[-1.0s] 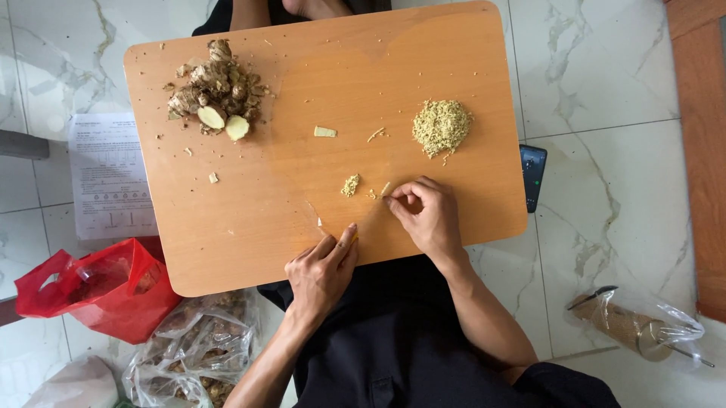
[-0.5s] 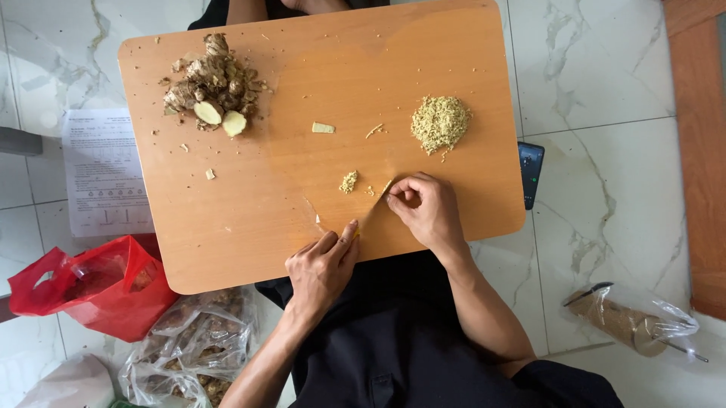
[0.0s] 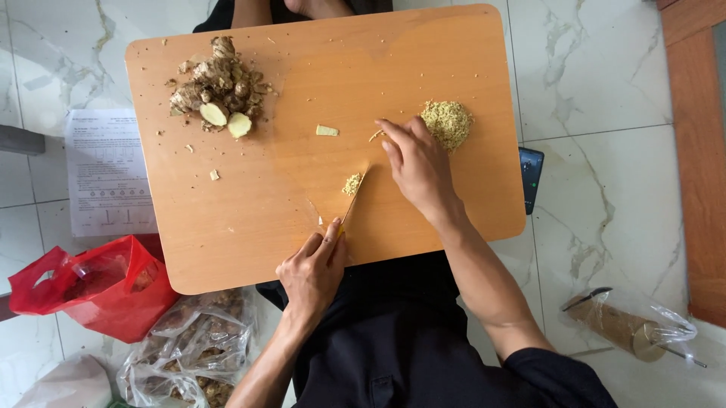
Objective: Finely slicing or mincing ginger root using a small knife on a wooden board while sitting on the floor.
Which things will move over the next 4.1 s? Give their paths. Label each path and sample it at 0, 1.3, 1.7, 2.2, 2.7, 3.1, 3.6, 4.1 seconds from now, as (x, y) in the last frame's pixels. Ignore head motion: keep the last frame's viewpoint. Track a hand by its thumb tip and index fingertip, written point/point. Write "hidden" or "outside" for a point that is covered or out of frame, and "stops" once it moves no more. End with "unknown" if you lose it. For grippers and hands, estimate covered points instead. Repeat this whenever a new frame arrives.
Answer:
small knife with yellow handle: (352, 205) (362, 206) (362, 206) (366, 209) stops
thin ginger strip: (375, 135) (377, 193) stops
left hand: (338, 234)/(340, 220) (345, 232)/(354, 219) stops
right hand: (388, 145)/(379, 122) (389, 208)/(378, 194) (388, 207)/(379, 195) (387, 210)/(381, 197) (388, 213)/(383, 188) (387, 214)/(382, 194) stops

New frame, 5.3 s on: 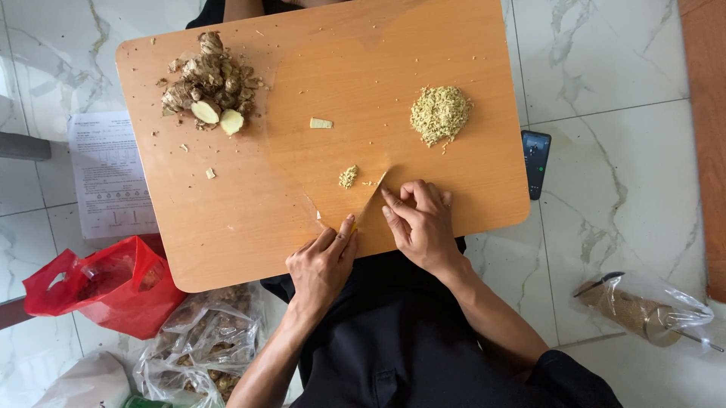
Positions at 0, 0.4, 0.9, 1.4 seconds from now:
small knife with yellow handle: (366, 205) (365, 206) (372, 207) (346, 198)
left hand: (351, 231)/(356, 217) (351, 232)/(355, 218) (358, 233)/(361, 220) (339, 234)/(334, 219)
right hand: (384, 208)/(378, 188) (388, 203)/(382, 184) (378, 217)/(393, 181) (378, 221)/(379, 182)

